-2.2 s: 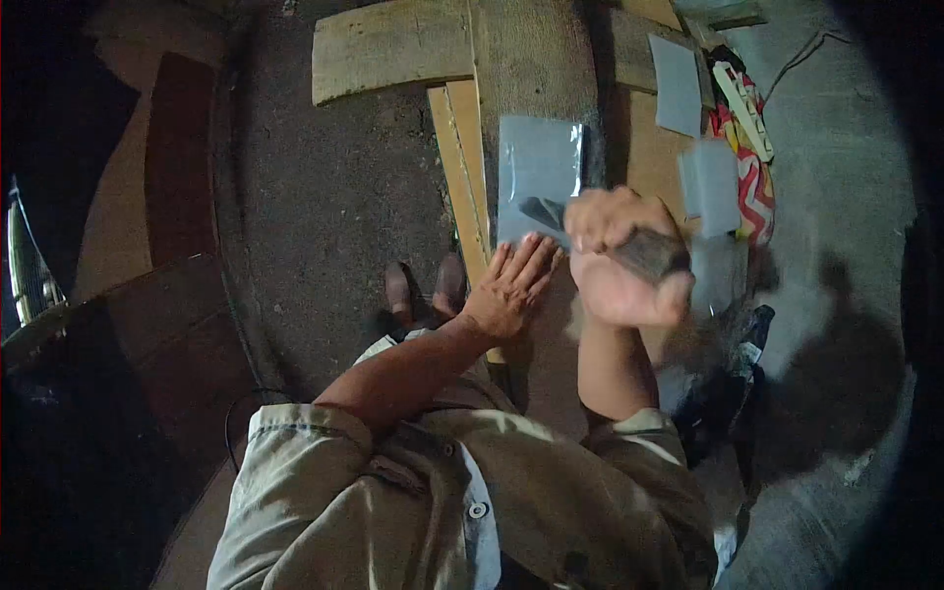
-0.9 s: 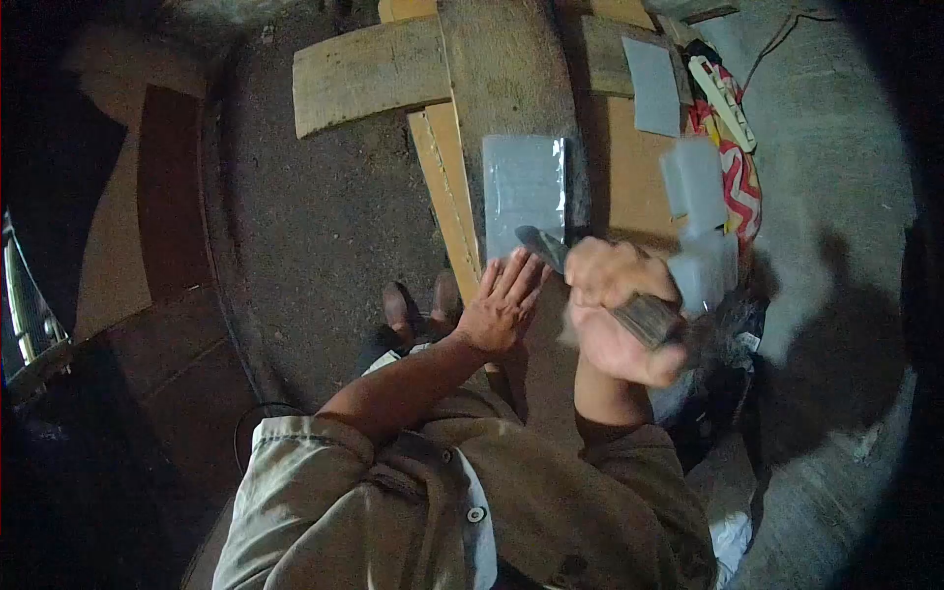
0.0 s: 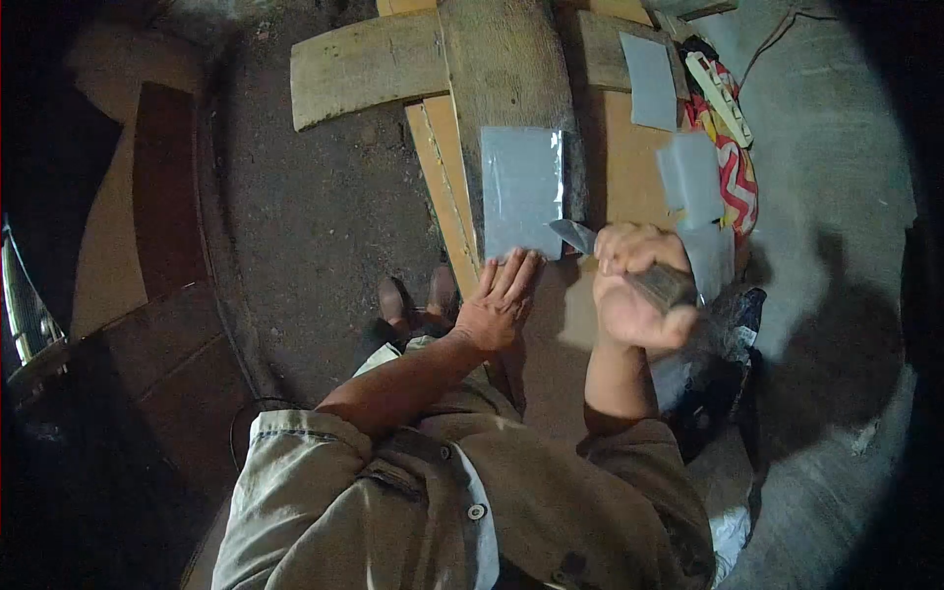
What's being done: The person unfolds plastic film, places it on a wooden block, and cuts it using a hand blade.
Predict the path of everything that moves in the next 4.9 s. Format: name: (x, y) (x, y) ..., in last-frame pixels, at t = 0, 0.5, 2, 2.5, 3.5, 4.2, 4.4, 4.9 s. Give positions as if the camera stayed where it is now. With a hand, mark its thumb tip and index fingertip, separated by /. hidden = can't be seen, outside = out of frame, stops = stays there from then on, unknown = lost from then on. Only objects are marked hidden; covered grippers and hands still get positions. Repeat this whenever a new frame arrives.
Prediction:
wooden-handled knife: (608, 254) (593, 276) (635, 268) (596, 303) (619, 282) (571, 294) (584, 298) (623, 286)
left hand: (527, 303)/(535, 264) (532, 309)/(533, 262) (527, 312)/(531, 270) (498, 220)/(516, 176) (502, 220)/(516, 175) unknown
right hand: (692, 327)/(635, 268) (693, 362)/(618, 290) (728, 343)/(668, 279) (695, 394)/(625, 319) (697, 355)/(642, 290) (663, 374)/(594, 306) (665, 366)/(601, 306) (705, 355)/(648, 294)

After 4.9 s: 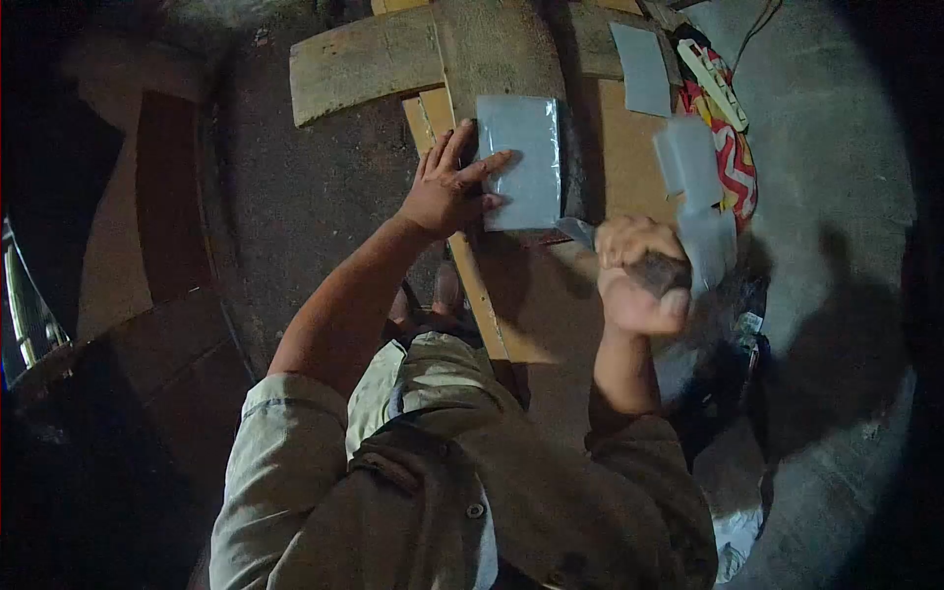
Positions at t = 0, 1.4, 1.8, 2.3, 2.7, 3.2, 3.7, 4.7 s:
wooden-handled knife: (609, 248) (630, 103) (570, 235) (547, 165) (516, 77) (569, 78) (627, 99) (609, 249)
left hand: (499, 206)/(510, 159) (484, 197)/(505, 152) (534, 290)/(527, 231) (531, 286)/(523, 232) (535, 288)/(527, 228) (531, 287)/(526, 236) (532, 286)/(531, 228) (493, 295)/(506, 235)
right hand: (698, 314)/(636, 257) (738, 143)/(667, 94) (677, 316)/(593, 251) (654, 217)/(563, 168) (612, 71)/(538, 65) (671, 89)/(598, 65) (701, 108)/(641, 84) (604, 242)/(618, 234)

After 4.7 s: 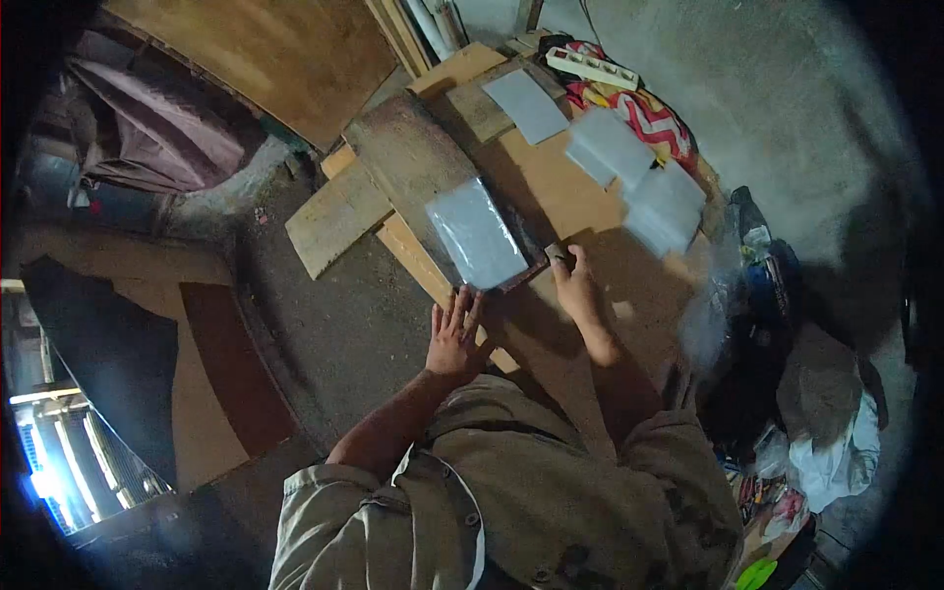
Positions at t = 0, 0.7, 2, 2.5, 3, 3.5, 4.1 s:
wooden-handled knife: (562, 261) (593, 285) stops
flat folded plastic film stack: (476, 235) (492, 229) (507, 134) stops
left hand: (493, 340)/(477, 293) (517, 328)/(514, 283) unknown
right hand: (557, 258)/(571, 245) (519, 247)/(544, 222) (629, 154)/(655, 154) (632, 162)/(657, 151) (629, 153)/(644, 147) (623, 152)/(629, 153) (619, 156)/(628, 151)

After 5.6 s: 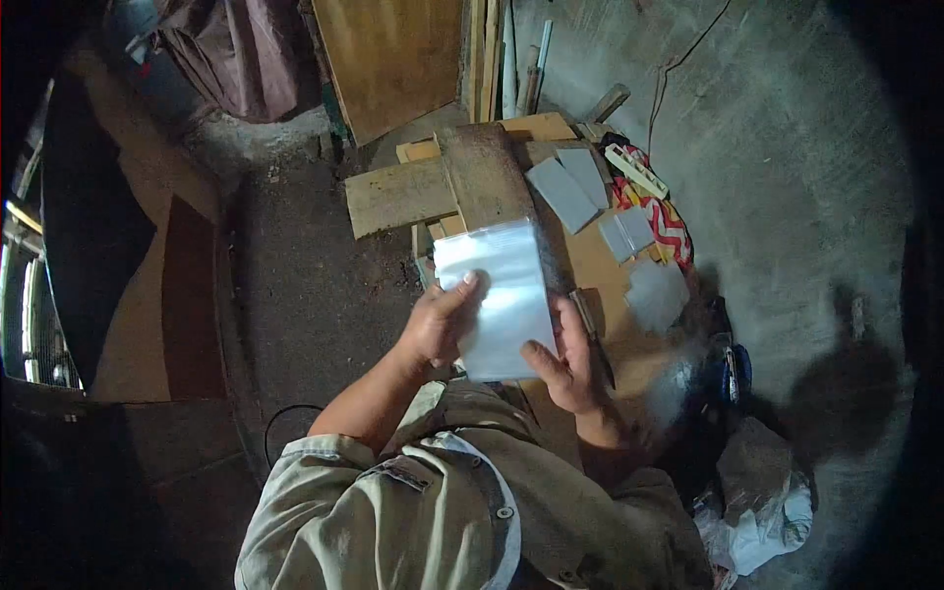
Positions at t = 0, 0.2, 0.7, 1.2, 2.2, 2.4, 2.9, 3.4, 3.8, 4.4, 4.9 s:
long translucent plastic film: (497, 299) (488, 286) (459, 301) (453, 298) (587, 279) (591, 272) (576, 297) (571, 293) (559, 310) (549, 299) (524, 280)
left hand: (471, 273)/(482, 276) (448, 253)/(464, 244) (415, 239)/(456, 237) (416, 234)/(445, 240) (502, 284)/(524, 311) (503, 284)/(526, 310) (518, 282)/(532, 298) (533, 286)/(543, 299) (549, 287)/(556, 288) (538, 261)/(545, 267) (467, 223)/(487, 227)
right hand: (527, 343)/(535, 300) (524, 364)/(548, 305) (485, 431)/(512, 380) (484, 416)/(484, 402) (607, 275)/(614, 272) (609, 272)/(613, 266) (600, 279)/(596, 283) (594, 293)/(588, 284) (582, 301)/(575, 290) (560, 320)/(566, 293) (565, 326)/(574, 301)

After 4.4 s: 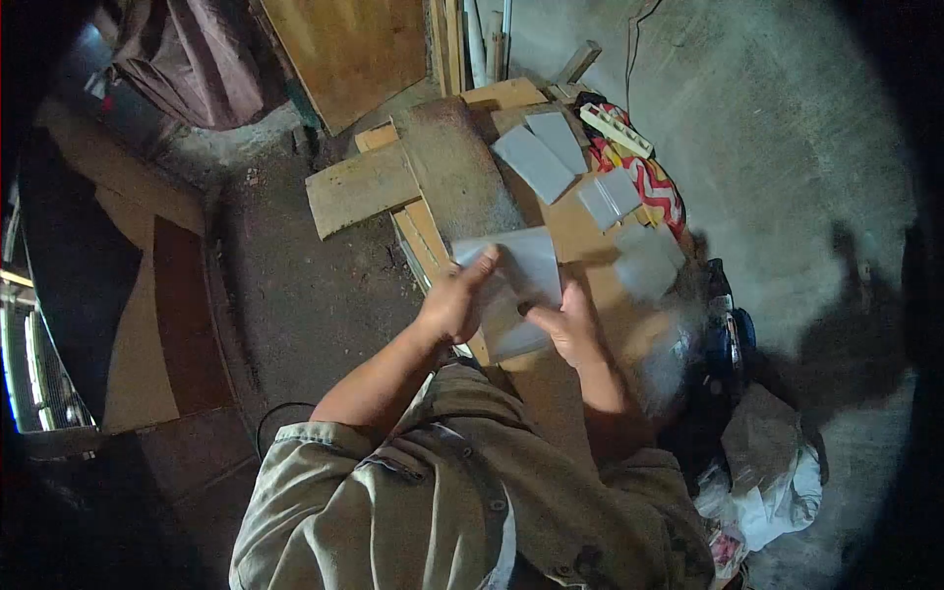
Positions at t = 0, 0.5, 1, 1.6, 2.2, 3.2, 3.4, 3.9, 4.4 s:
long translucent plastic film: (512, 288) (478, 272) (474, 263) (469, 261) (490, 277) (496, 299) (510, 291) (480, 323) (492, 273)
left hand: (492, 250)/(504, 254) (406, 220)/(431, 220) (383, 222)/(414, 214) (381, 232)/(378, 219) (378, 253)/(371, 242) (410, 290)/(414, 275) (411, 284)/(417, 265) (459, 282)/(468, 276) (474, 280)/(480, 272)
right hand: (528, 309)/(534, 277) (531, 317)/(541, 287) (526, 311)/(529, 291) (576, 315)/(572, 297) (631, 324)/(629, 317) (648, 312)/(645, 301) (629, 305)/(631, 288) (473, 330)/(496, 283) (525, 251)/(517, 248)

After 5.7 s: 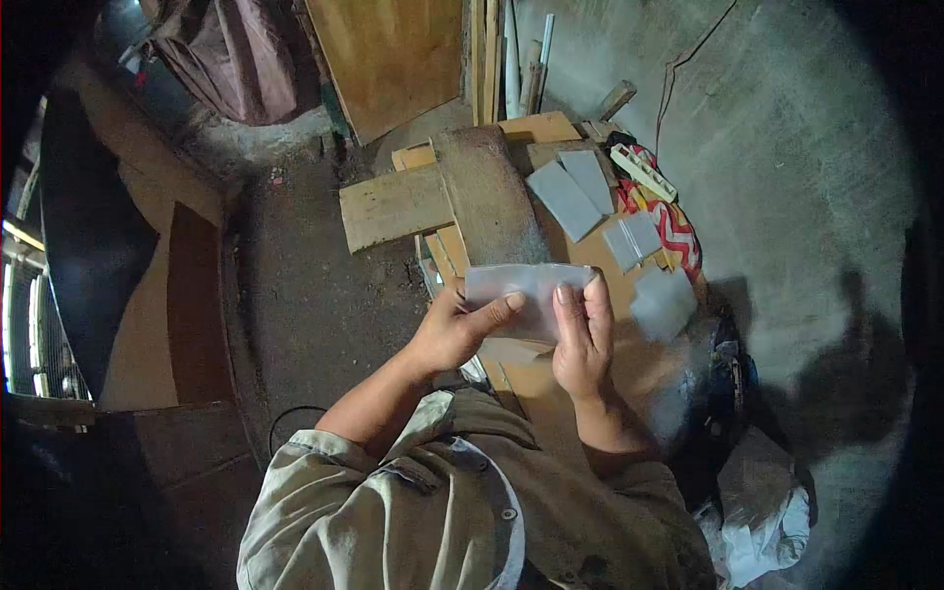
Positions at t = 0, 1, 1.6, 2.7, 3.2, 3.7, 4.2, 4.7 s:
long translucent plastic film: (528, 299) (549, 271) (511, 359) (527, 361) (528, 334) (528, 340) stops
left hand: (517, 298)/(521, 295) (528, 346)/(533, 334) (492, 316)/(512, 292) (487, 389)/(511, 366) (463, 337)/(494, 318) (515, 336)/(524, 335) (505, 335)/(515, 332) (517, 341)/(522, 341)
right hand: (565, 289)/(558, 293) (615, 269)/(609, 248) (586, 374)/(581, 365) (570, 340)/(563, 330) (582, 328)/(578, 315) (571, 330)/(569, 315) (554, 333)/(554, 316) (554, 330)/(546, 315)

